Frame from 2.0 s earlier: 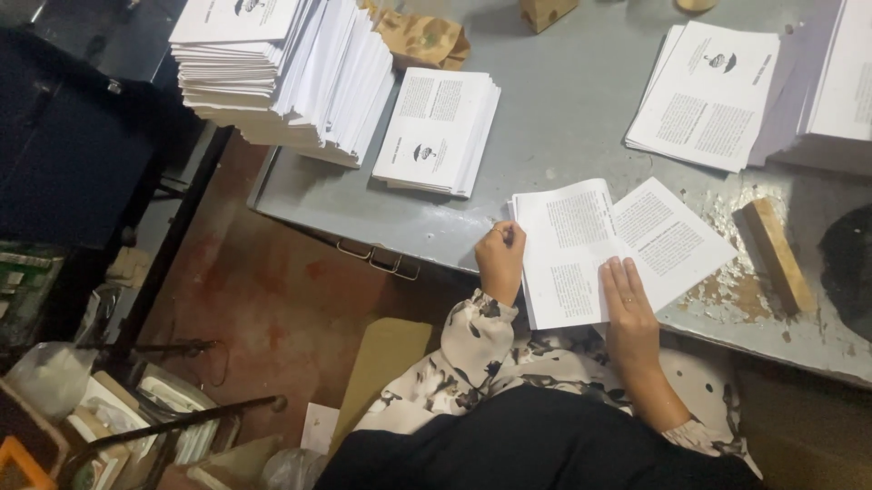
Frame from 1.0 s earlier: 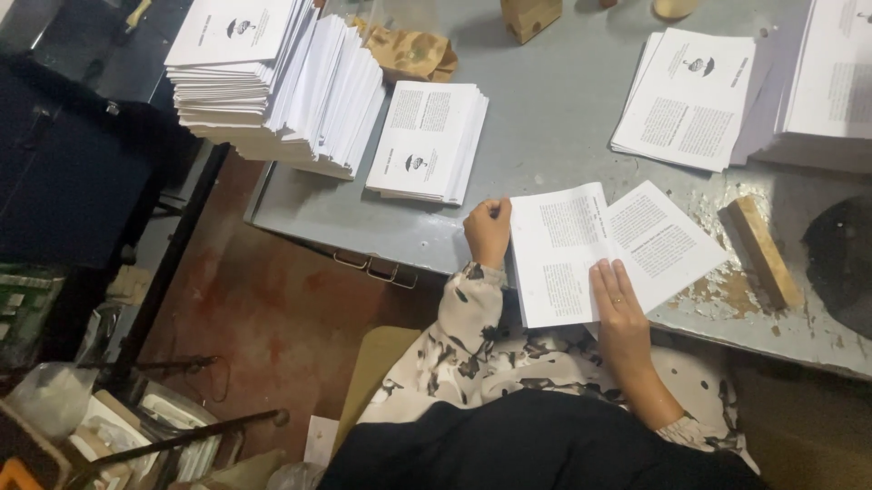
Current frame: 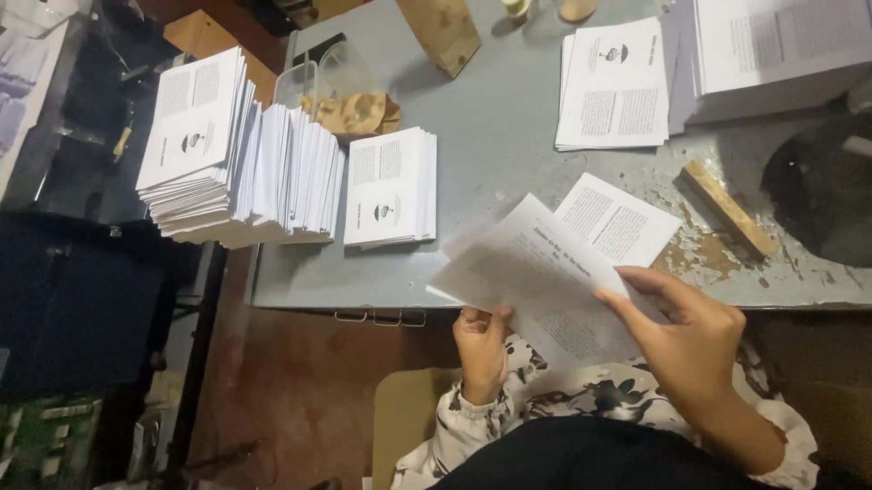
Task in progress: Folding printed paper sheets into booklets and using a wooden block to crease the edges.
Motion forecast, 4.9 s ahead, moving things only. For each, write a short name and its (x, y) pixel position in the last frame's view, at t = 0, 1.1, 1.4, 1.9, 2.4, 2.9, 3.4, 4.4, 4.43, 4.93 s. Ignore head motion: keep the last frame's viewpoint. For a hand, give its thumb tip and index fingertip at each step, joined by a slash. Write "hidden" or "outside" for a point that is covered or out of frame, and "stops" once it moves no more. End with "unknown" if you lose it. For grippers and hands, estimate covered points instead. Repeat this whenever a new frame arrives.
folded printed sheet: (531, 279) (529, 306) (530, 305) (553, 259) (558, 221) stops
left hand: (507, 304)/(493, 323) (514, 318)/(511, 322) (513, 315)/(508, 308) (509, 275)/(503, 276) (523, 226)/(516, 213) (517, 218)/(514, 214) (518, 216)/(513, 214) (522, 219)/(501, 197) (521, 219)/(501, 196) (558, 244)/(553, 222)
right hand: (602, 297)/(623, 268) (622, 331)/(630, 324) (625, 333)/(633, 315) (626, 261)/(624, 244) (600, 221)/(609, 214) (601, 219)/(610, 215) (600, 220)/(609, 215) (604, 217)/(612, 213) stops

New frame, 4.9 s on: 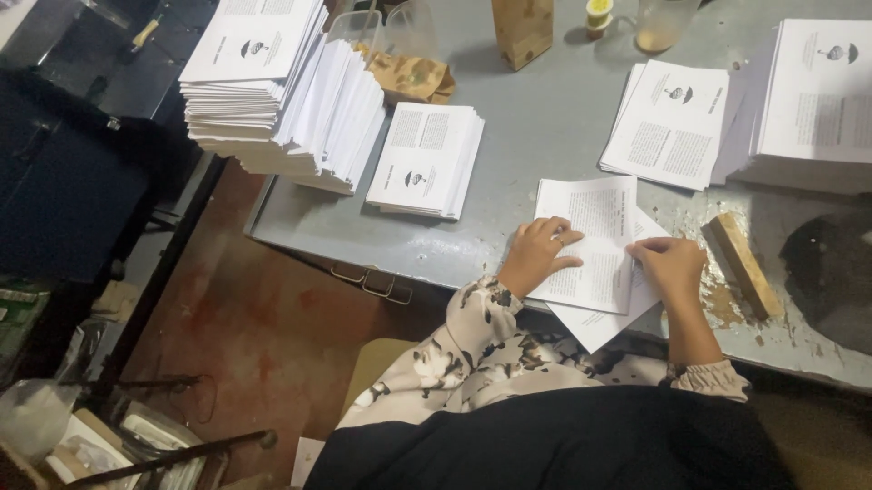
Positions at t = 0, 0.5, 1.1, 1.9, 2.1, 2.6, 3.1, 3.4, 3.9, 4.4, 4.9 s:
wooden block: (744, 265) (744, 265) (744, 265) (744, 265) (744, 265) (744, 265) (744, 265) (745, 265) (692, 251) (685, 311) (691, 231)
left hand: (580, 260)/(580, 239) (591, 268)/(595, 248) (603, 266)/(595, 242) (580, 274)/(619, 250) (576, 276)/(619, 252) (567, 275)/(616, 239) (600, 273)/(617, 239) (609, 279)/(618, 244) (610, 276)/(610, 235) (611, 278)/(615, 238) (613, 285)/(614, 246)
right hand: (632, 250)/(638, 245) (631, 250)/(635, 247) (630, 246)/(636, 245) (630, 244)/(642, 241) (629, 245)/(646, 237) (627, 243)/(655, 225) (642, 248)/(646, 246) (718, 241)/(743, 220) (650, 250)/(628, 245) (644, 312)/(623, 314) (649, 219)/(639, 218)

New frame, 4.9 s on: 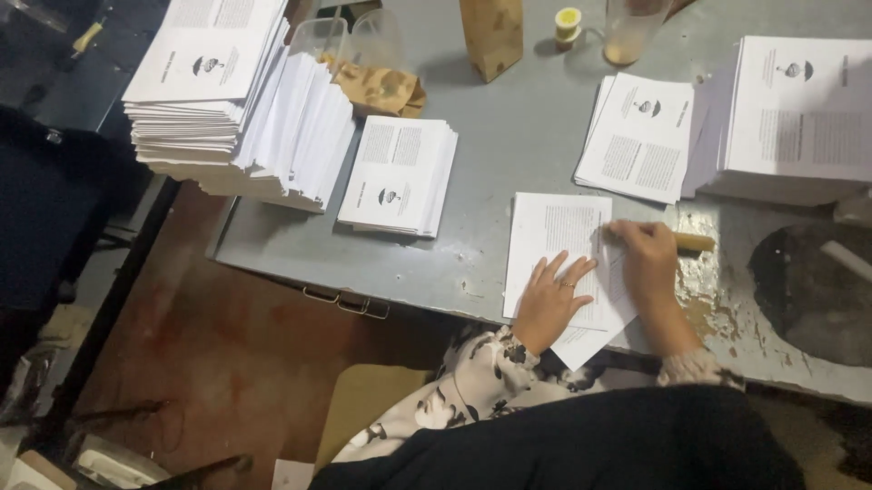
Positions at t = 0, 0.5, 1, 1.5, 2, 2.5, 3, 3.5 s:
folded printed sheet: (559, 253) (559, 249) (556, 255) (568, 256) (564, 252) (552, 304) (589, 288) (598, 280)
wooden block: (665, 240) (662, 239) (666, 221) (719, 254) stops
left hand: (592, 297)/(592, 258) (593, 294)/(590, 256) (592, 299)/(591, 261) (588, 335)/(577, 275) (515, 277)/(519, 272) (473, 265)/(483, 272) (526, 313)/(518, 292) (547, 326)/(548, 349)
right hand: (625, 228)/(615, 228) (625, 223)/(615, 225) (639, 199)/(629, 192) (684, 307)/(693, 281) (656, 312)/(664, 287) (660, 333)/(625, 303) (672, 304)/(686, 285) (673, 272)/(682, 255)

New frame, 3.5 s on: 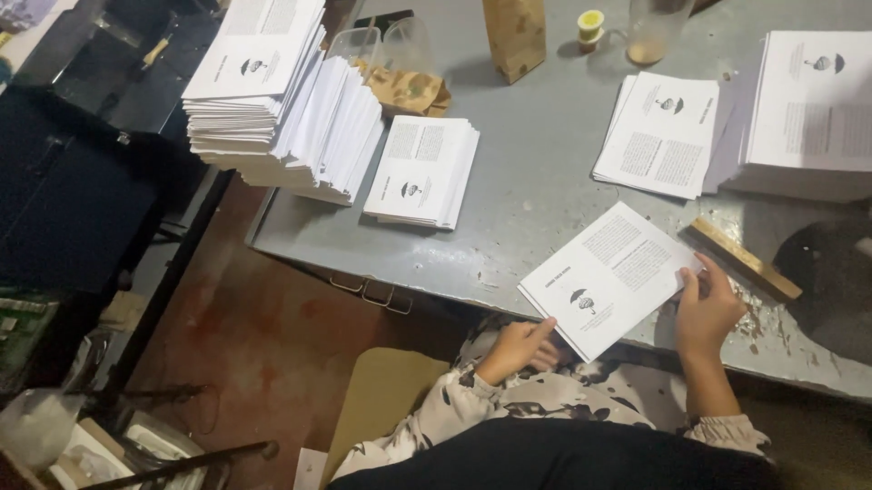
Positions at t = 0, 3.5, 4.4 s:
folded printed sheet: (609, 279) (565, 245) (618, 159)
left hand: (556, 321)/(558, 346) (507, 264)/(504, 254) (572, 136)/(567, 123)

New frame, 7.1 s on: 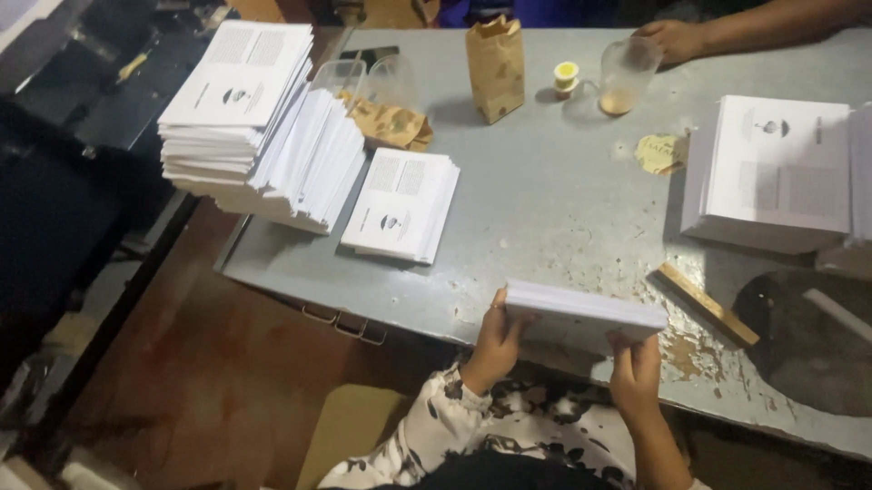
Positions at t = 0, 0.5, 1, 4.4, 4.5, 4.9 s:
thin stack of folded sheets: (583, 316) (592, 285) (728, 178) hidden hidden hidden
folded printed sheet: hidden hidden hidden (478, 225) (494, 256) (550, 333)
left hand: (527, 310)/(528, 286) (541, 315)/(533, 300) (670, 214)/(675, 193) (400, 250)/(386, 238) (413, 268)/(407, 253) (443, 332)/(455, 326)
right hand: (618, 331)/(618, 306) (625, 333)/(623, 327) (761, 365)/(792, 350) (758, 357)/(756, 358) unknown

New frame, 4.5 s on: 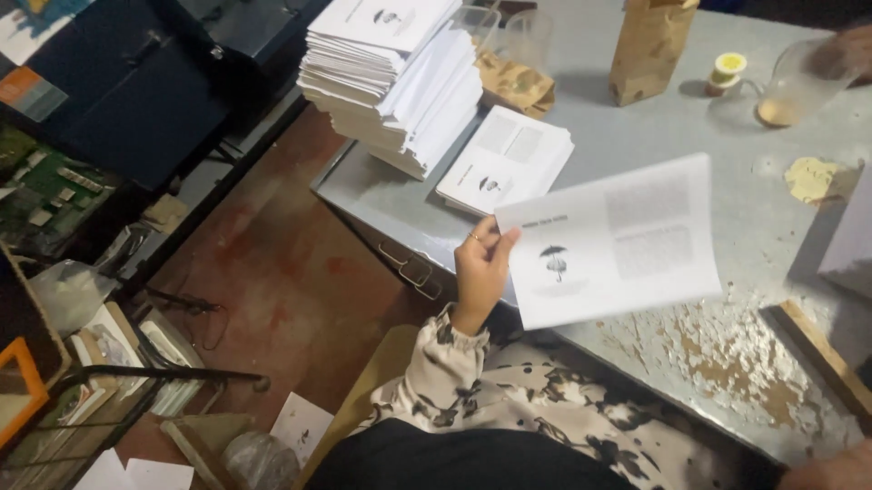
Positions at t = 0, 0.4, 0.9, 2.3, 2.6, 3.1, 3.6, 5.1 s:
folded printed sheet: (609, 241) (657, 336) (650, 311) (691, 348) (682, 293) (643, 322) (657, 326) (618, 337)
left hand: (517, 231)/(513, 214) (541, 302)/(556, 300) (590, 363)/(599, 347) (596, 342)/(612, 326) (609, 351)/(607, 312) (599, 343)/(580, 303) (595, 326)/(573, 311) (541, 315)/(560, 273)

